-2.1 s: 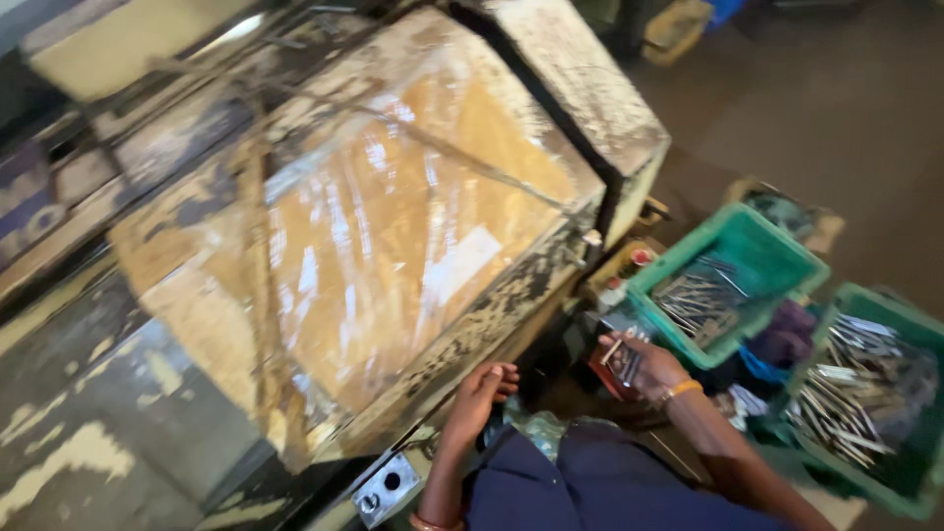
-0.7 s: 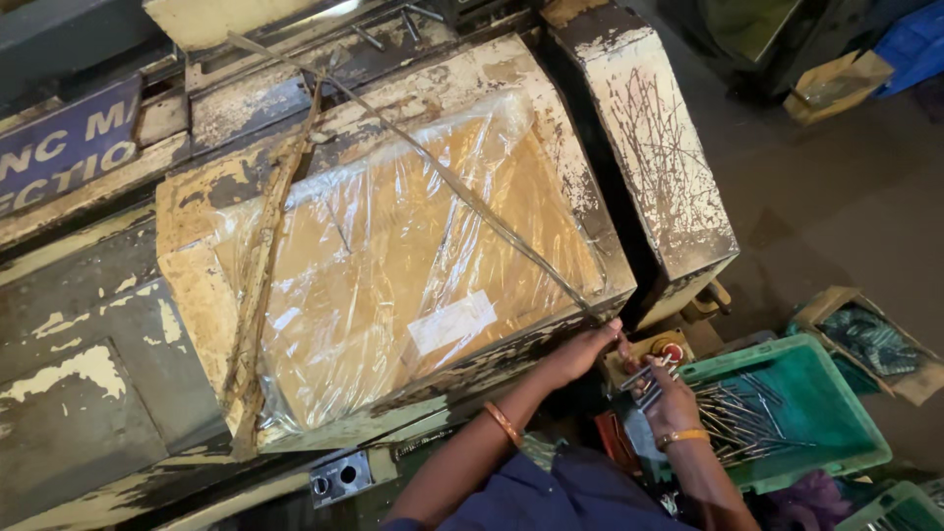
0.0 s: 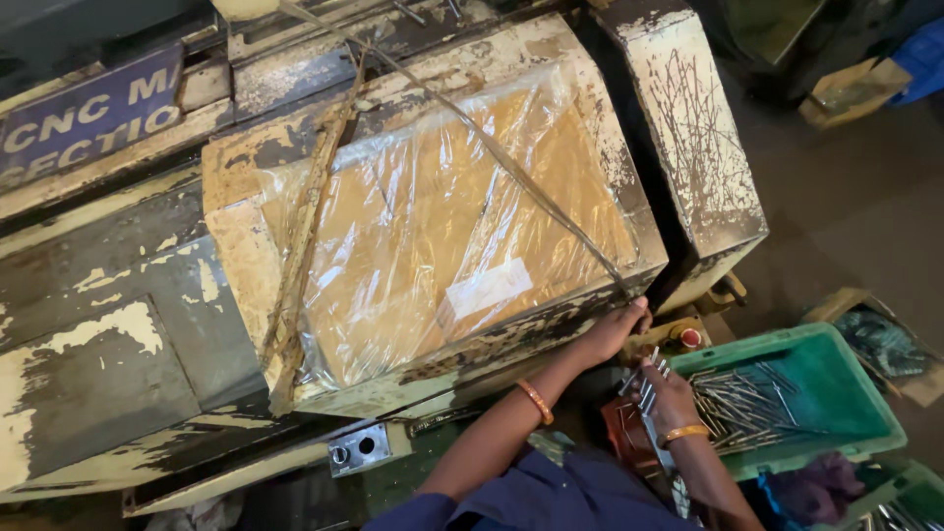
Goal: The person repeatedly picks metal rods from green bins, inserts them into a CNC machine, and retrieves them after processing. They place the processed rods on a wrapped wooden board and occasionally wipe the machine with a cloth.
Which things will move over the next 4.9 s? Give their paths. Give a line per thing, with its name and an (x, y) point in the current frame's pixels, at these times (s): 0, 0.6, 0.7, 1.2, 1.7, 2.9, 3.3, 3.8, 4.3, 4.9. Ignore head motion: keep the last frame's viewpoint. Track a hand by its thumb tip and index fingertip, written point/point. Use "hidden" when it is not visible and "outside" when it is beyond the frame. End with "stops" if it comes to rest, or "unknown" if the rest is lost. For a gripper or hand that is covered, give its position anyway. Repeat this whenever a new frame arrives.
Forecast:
sliding machine door with plastic-wrapped board: (435, 229) (441, 226) (441, 226) (346, 261) (214, 295) (185, 305) stops
handful of steel rods: (646, 383) (653, 412) (655, 416) (618, 409) (517, 373) (444, 200) (441, 183) (441, 196) (429, 206) (444, 231)
left hand: (642, 296)/(642, 330) (651, 294)/(650, 326) (653, 293)/(651, 324) (555, 326)/(561, 353) (421, 377)/(432, 404) (388, 408)/(413, 426) stops
right hand: (644, 355)/(637, 359) (666, 375)/(650, 374) (669, 381)/(653, 379) (623, 381)/(615, 376) (512, 350)/(504, 349) (434, 178)/(430, 184) (439, 164)/(434, 165) (444, 173)/(437, 173) (428, 180)/(421, 182) (451, 196)/(438, 204)

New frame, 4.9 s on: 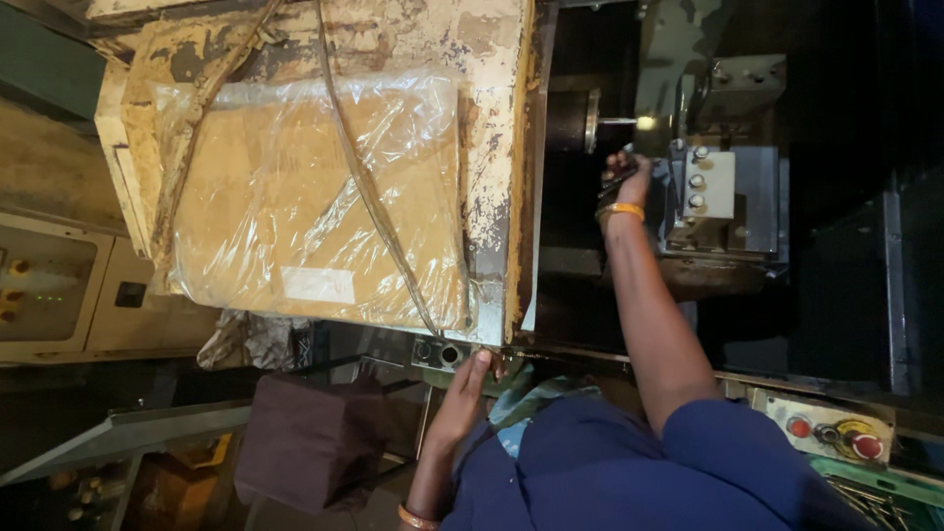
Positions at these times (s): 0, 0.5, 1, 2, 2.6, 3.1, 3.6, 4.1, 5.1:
sliding machine door with plastic-wrapped board: (325, 170) (325, 170) (325, 170) (325, 170) (325, 170) (325, 170) (325, 170) (325, 170) (377, 178)
handful of steel rods: (618, 173) (619, 168) (625, 148) (637, 124) (636, 127) (632, 128) (625, 134) (619, 162) (744, 439)
left hand: (481, 353)/(497, 377) (481, 350)/(499, 373) (446, 377)/(467, 380) (432, 356)/(425, 359) (441, 342)/(435, 337) (440, 366)/(431, 347) (450, 365)/(437, 370) (489, 368)/(491, 365) (528, 391)/(544, 397)
right hand: (650, 132)/(628, 137) (638, 125)/(629, 115) (634, 104)/(625, 102) (619, 104)/(618, 124) (619, 112)/(619, 133) (614, 111)/(611, 129) (615, 109)/(611, 130) (616, 116)/(606, 135) (743, 434)/(812, 441)

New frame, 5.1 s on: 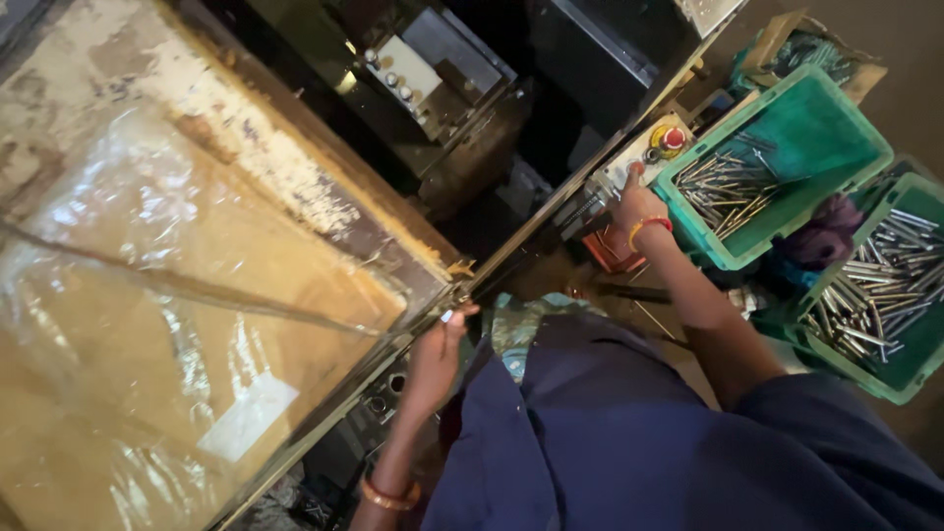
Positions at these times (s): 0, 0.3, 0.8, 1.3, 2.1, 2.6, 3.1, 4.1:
sliding machine door with plastic-wrapped board: (170, 302) (191, 255) (310, 141) (351, 94) stops
handful of steel rods: (608, 199) (620, 191) (662, 229) (756, 150) (429, 138) (391, 203) (416, 207) (422, 86)
left hand: (457, 316)/(474, 309) (515, 262)/(529, 261) (658, 121)/(659, 141) (664, 145)/(653, 178) (363, 221)/(350, 180) (353, 224)/(359, 211) (318, 229)/(350, 213) (389, 192)/(418, 198)
right hand: (604, 197)/(635, 159) (613, 196)/(628, 168) (645, 231)/(642, 228) (780, 89)/(751, 122) (391, 160)/(351, 124) (386, 252)/(296, 162) (372, 202)/(340, 174) (400, 110)/(396, 112)

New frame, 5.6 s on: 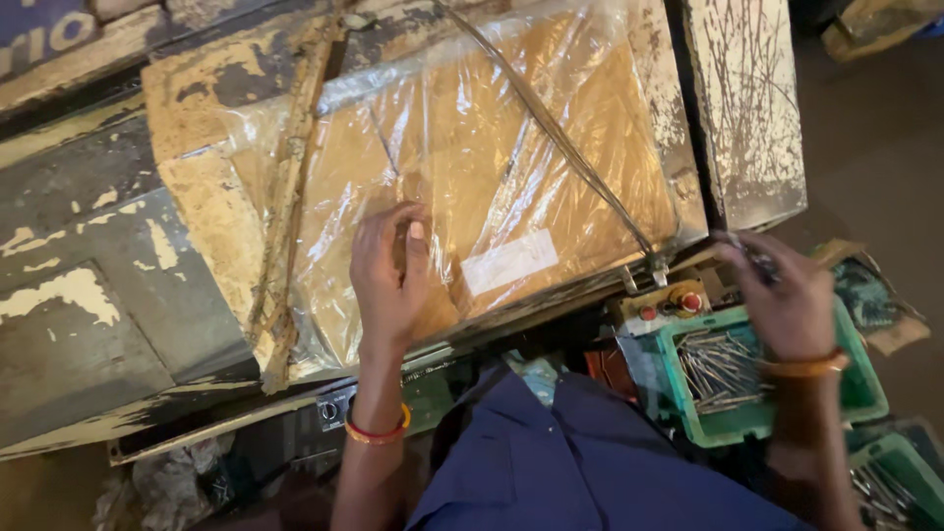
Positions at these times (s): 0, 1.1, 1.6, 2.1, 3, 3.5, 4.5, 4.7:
handful of steel rods: (757, 263) (560, 172) stops
left hand: (416, 228)/(417, 212) (409, 229)/(389, 182) (405, 229)/(389, 182) (401, 227)/(386, 182) (402, 230)/(386, 183) (403, 229)/(386, 185) (404, 228)/(388, 185) (403, 241)/(389, 202)
right hand: (721, 257)/(729, 236) (548, 171)/(550, 149) stops

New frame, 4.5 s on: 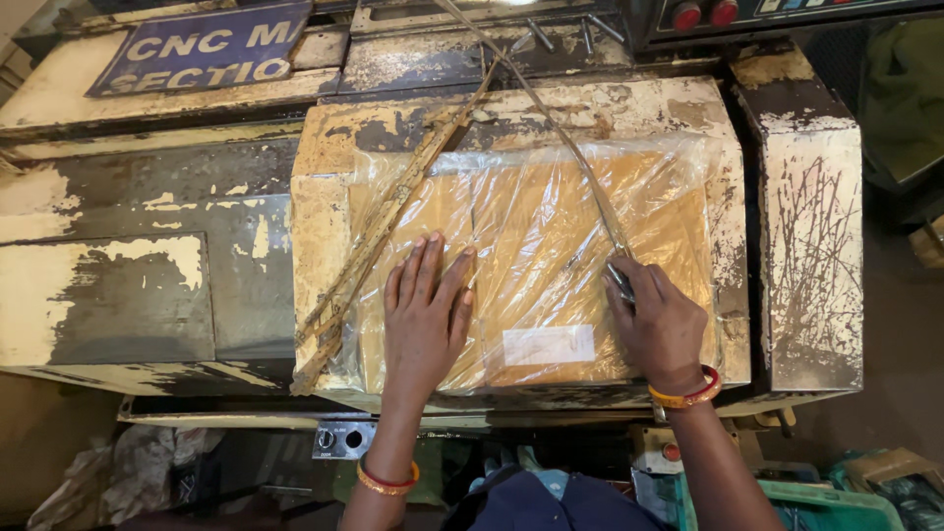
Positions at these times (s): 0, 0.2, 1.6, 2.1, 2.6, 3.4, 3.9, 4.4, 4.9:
sliding machine door with plastic-wrapped board: (521, 246) (521, 246) (468, 255) (278, 261) (234, 254) (247, 256) stops
handful of steel rods: (619, 280) (621, 281) outside (528, 498) (502, 339) (499, 236) (490, 277) (709, 486) (553, 425)
short steel rod: hidden hidden hidden hidden hidden (482, 214) (484, 252) hidden hidden
left hand: (468, 290)/(467, 251) (464, 300)/(464, 264) (651, 461)/(656, 442) (457, 431)/(465, 436) (406, 418)/(416, 434) (406, 422)/(410, 436) (407, 420)/(419, 434) stops
right hand: (608, 280)/(617, 262) (608, 279)/(618, 262) (690, 519)/(670, 511) (536, 455)/(525, 453) (492, 309)/(485, 304) (498, 206)/(496, 233) (502, 243)/(498, 262) (685, 483)/(688, 472) (557, 397)/(544, 401)

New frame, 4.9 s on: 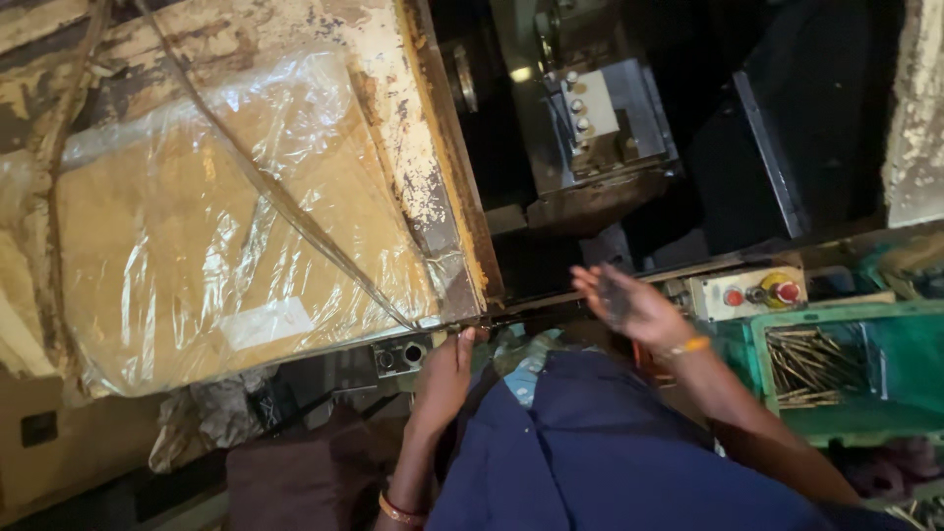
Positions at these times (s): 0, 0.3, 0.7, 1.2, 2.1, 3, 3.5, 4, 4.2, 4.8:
handful of steel rods: (611, 295) (554, 263) (554, 261) (560, 267) (497, 200) (500, 132) (513, 118) (516, 111) (509, 114) (513, 101)
short steel rod: hidden hidden hidden hidden (492, 163) (483, 90) (484, 89) (484, 86) (478, 88) (477, 82)
left hand: (468, 330)/(479, 336) (479, 340)/(470, 372) (553, 294)/(552, 304) (553, 283)/(568, 302) (415, 322)/(415, 305) (418, 326)/(417, 315) (367, 384)/(365, 376) (392, 350)/(374, 342) (394, 357)/(373, 356) (394, 356)/(381, 350)
right hand: (610, 266)/(597, 273) (558, 222)/(550, 232) (564, 226)/(549, 235) (572, 242)/(552, 247) (495, 155)/(479, 164) (497, 79)/(478, 92) (496, 77)/(503, 94) (496, 72)/(485, 91) (496, 83)/(486, 102) (488, 73)/(485, 81)

